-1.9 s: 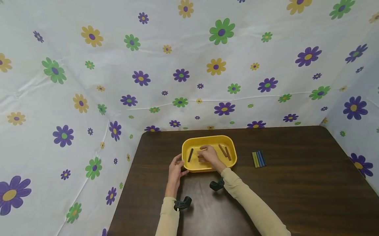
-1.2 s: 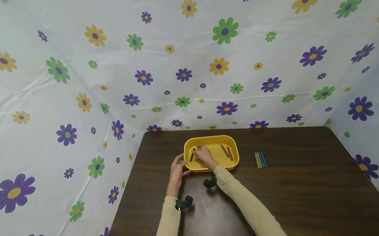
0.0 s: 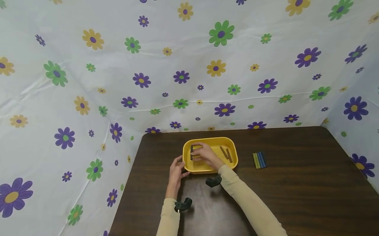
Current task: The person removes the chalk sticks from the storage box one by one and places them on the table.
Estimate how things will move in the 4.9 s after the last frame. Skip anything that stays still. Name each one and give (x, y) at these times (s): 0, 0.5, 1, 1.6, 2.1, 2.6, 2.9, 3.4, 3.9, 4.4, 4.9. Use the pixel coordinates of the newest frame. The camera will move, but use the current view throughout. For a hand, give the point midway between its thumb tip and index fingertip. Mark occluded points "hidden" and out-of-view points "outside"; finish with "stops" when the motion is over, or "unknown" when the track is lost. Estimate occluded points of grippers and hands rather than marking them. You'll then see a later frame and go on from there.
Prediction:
dark green chalk stick: (191, 153) (214, 146) (234, 145) (254, 147) (265, 154) (267, 159) stops
right hand: (191, 150) (215, 143) (236, 141) (257, 141) (267, 150) (270, 154) (271, 156) (272, 152) (271, 146) (261, 144) (243, 143)

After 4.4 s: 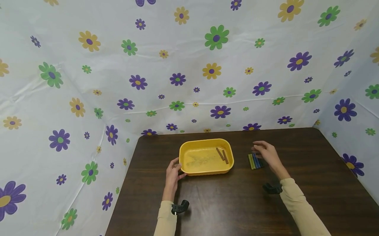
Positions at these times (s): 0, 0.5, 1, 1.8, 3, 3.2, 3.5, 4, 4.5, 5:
brown chalk stick: (220, 154) (220, 154) (220, 154) (219, 154) (215, 153) (213, 155) (210, 156) (205, 156) (209, 152) (221, 146)
right hand: (256, 144) (239, 144) (227, 146) (217, 148) (214, 153) (213, 155) (211, 154) (206, 153) (210, 148) (224, 142)

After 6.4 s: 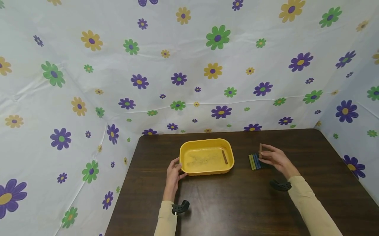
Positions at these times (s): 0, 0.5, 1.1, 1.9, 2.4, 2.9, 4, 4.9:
brown chalk stick: (260, 151) (267, 158) (264, 160) stops
right hand: (264, 150) (270, 157) (268, 159) (260, 150) (246, 146) (226, 146) (217, 151) (219, 152)

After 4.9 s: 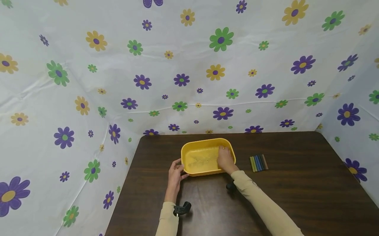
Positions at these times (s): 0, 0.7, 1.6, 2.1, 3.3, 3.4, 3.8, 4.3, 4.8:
brown chalk stick: hidden (211, 158) (212, 153) (218, 152) (245, 148) (247, 148) (258, 149) (266, 153) (271, 161)
right hand: (220, 154) (211, 155) (213, 150) (219, 146) (247, 144) (249, 144) (261, 144) (268, 148) (273, 156)

